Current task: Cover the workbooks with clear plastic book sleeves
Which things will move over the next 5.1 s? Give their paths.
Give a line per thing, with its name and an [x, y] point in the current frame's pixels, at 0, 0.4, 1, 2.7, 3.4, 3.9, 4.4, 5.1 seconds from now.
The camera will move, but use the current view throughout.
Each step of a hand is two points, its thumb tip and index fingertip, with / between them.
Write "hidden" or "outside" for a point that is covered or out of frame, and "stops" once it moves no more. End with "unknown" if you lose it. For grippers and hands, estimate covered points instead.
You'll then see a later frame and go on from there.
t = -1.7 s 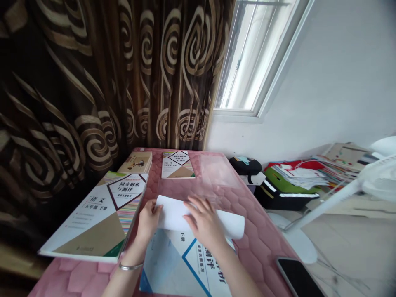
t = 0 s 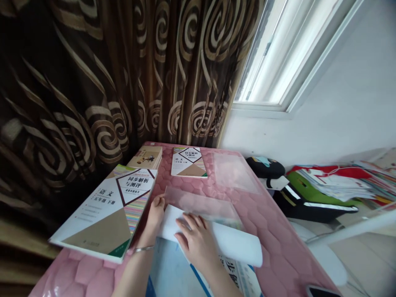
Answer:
blue and white math workbook: [186, 260] [181, 260] [208, 258] [201, 256] [205, 258] stops
left hand: [165, 197]/[166, 196] [163, 198]/[163, 196] [165, 201]/[164, 197] [162, 204]/[161, 198] [188, 218]/[194, 216] [188, 218]/[194, 213] [192, 217]/[195, 210] [229, 224]/[226, 212]

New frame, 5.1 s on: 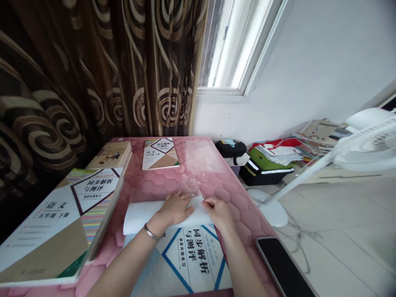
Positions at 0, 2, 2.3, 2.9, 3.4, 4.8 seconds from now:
blue and white math workbook: [178, 242] [170, 242] [172, 242] [173, 244] [171, 248] [168, 238]
clear plastic book sleeve: [167, 196] [166, 185] [168, 187] [167, 194] [165, 200] [167, 186]
left hand: [195, 208]/[194, 197] [130, 210]/[124, 206] [130, 209]/[128, 209] [127, 213]/[127, 209] [125, 222]/[122, 234] [129, 206]/[131, 213]
right hand: [204, 202]/[202, 205] [203, 195]/[206, 204] [204, 195]/[208, 205] [209, 198]/[209, 202] [206, 207]/[207, 215] [204, 196]/[204, 202]

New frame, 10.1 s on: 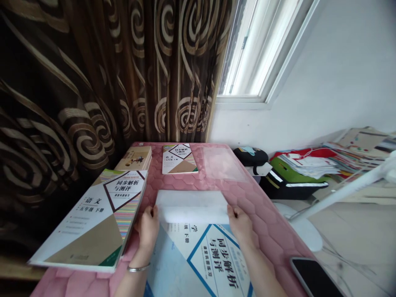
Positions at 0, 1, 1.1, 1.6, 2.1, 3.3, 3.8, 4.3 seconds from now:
blue and white math workbook: [196, 241] [194, 240] [194, 241] [196, 240] [195, 240] [195, 227] [194, 227] [193, 238]
clear plastic book sleeve: [190, 196] [190, 195] [190, 196] [191, 196] [189, 195] [188, 173] [187, 174] [189, 185]
left hand: [154, 208]/[156, 215] [155, 206]/[155, 214] [155, 207]/[155, 214] [155, 208]/[156, 214] [155, 208]/[156, 213] [168, 193]/[162, 185] unknown
right hand: [229, 206]/[227, 215] [230, 206]/[228, 215] [230, 207]/[228, 216] [230, 206]/[227, 214] [228, 205]/[228, 215] [216, 176]/[216, 182] [216, 177]/[217, 182] [219, 190]/[219, 191]

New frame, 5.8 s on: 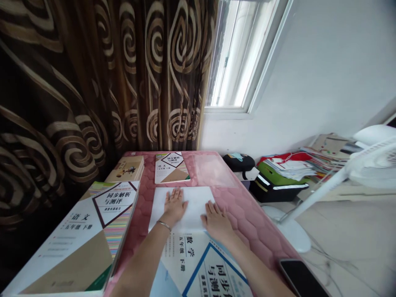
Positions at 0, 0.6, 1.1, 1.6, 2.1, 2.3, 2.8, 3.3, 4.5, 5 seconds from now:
left hand: [187, 201]/[182, 190] [184, 200]/[179, 188] [164, 196]/[157, 191] [184, 199]/[181, 188] [183, 199]/[180, 188] [184, 198]/[180, 188] [160, 200]/[158, 190] [182, 198]/[177, 189] [166, 217]/[161, 206] [164, 218]/[161, 209]
right hand: [201, 214]/[204, 204] [193, 196]/[195, 188] [198, 196]/[202, 188] [198, 196]/[201, 189] [184, 196]/[187, 189] [196, 195]/[200, 189] [198, 197]/[201, 189] [198, 197]/[202, 188] [199, 197]/[201, 191] [154, 196]/[162, 192]

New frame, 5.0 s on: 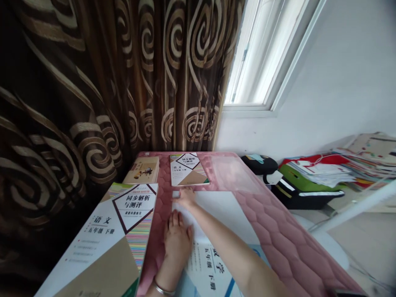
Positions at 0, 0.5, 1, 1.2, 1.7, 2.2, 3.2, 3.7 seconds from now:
left hand: [185, 225]/[180, 214] [185, 226]/[182, 217] [186, 225]/[181, 215] [186, 225]/[181, 218] [186, 226]/[181, 217] [186, 225]/[182, 214] [249, 227]/[239, 211] [249, 227]/[239, 211]
right hand: [172, 199]/[179, 195] [172, 205]/[177, 199] [173, 190]/[177, 190] [173, 203]/[176, 199] [173, 191]/[176, 189] [215, 218]/[210, 209] [231, 194]/[236, 196] [232, 192]/[238, 193]

